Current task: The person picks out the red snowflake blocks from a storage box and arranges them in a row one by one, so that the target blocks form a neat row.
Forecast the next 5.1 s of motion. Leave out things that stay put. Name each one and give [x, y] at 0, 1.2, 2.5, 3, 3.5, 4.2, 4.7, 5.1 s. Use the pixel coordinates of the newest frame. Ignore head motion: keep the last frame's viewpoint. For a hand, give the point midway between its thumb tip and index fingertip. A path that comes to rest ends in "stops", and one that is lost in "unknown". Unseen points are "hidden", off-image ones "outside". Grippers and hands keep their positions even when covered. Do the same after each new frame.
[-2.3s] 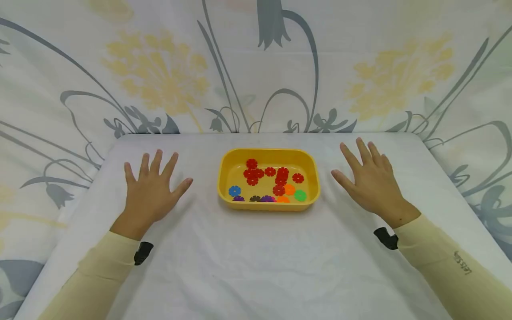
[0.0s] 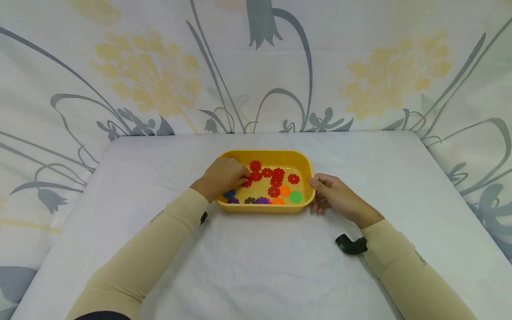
red snowflake block: hidden [245, 171] [302, 256] [293, 259] stops
left hand: [251, 182] [255, 178] [303, 253] [297, 254] [305, 250] [261, 171] [252, 186] [252, 190]

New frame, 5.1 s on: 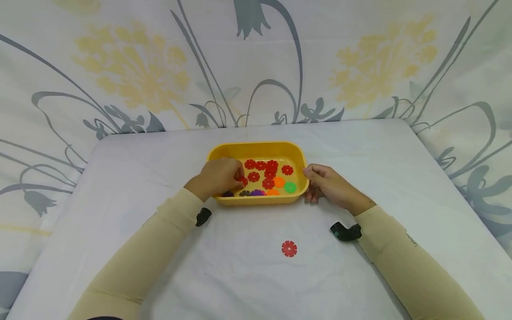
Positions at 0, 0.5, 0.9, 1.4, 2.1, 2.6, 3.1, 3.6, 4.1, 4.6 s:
red snowflake block: [242, 181] [244, 174] [253, 169] [272, 215] [273, 244] [274, 244] [274, 244] [272, 248] stops
left hand: [246, 184] [249, 178] [256, 170] [275, 216] [276, 243] [277, 244] [278, 243] [279, 244] [263, 176] [257, 176]

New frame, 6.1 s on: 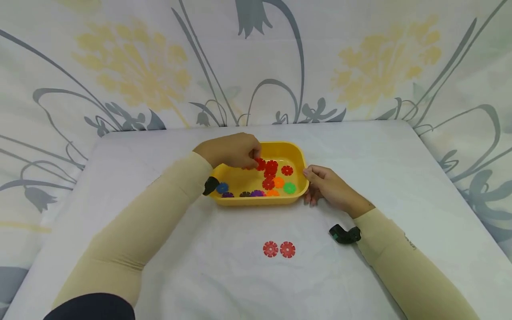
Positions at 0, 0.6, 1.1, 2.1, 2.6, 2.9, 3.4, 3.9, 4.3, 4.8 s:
red snowflake block: [258, 164] [246, 214] [251, 241] [253, 252] stops
left hand: [259, 168] [245, 216] [254, 240] [256, 248] [272, 204] [278, 174] [270, 174] [269, 178] [271, 176] [273, 173]

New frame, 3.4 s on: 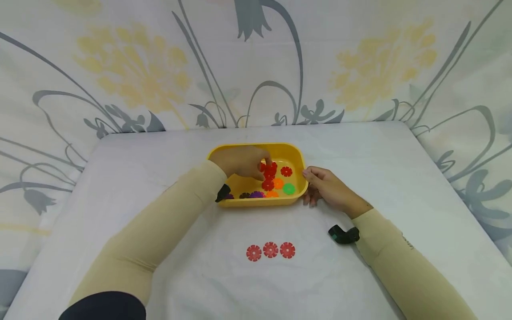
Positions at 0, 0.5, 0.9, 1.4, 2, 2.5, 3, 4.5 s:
red snowflake block: [270, 175] [270, 175] [269, 172] [270, 171] [271, 171] hidden hidden [234, 248]
left hand: [270, 174] [269, 179] [271, 176] [273, 174] [275, 174] [274, 175] [272, 178] [230, 244]

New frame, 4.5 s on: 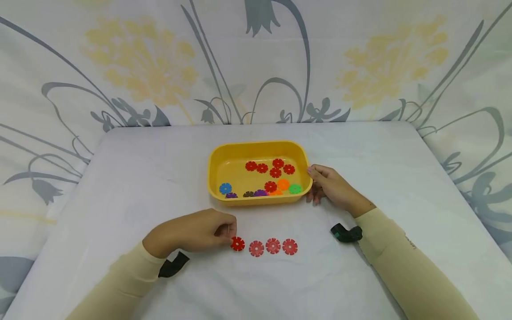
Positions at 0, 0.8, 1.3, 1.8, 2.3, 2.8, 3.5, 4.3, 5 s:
red snowflake block: [251, 166] [251, 166] [251, 166] [251, 166] [251, 166] [251, 166] [253, 167] [256, 174] [265, 165]
left hand: [234, 240] [235, 245] [233, 248] [251, 207] [263, 161] [259, 168] [255, 169] [258, 174] [266, 168]

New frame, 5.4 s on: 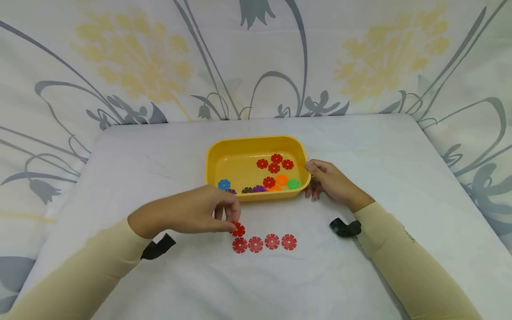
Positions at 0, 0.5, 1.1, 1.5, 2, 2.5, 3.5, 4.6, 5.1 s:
red snowflake block: [238, 229] [221, 249] stops
red snowflake block: [262, 164] [262, 164] [262, 164] [262, 164] [262, 164] [262, 164] [262, 168] [249, 162] [213, 212]
left hand: [238, 227] [223, 246] [225, 243] [234, 228] [265, 168] [269, 164] [264, 169] [249, 162] [215, 211]

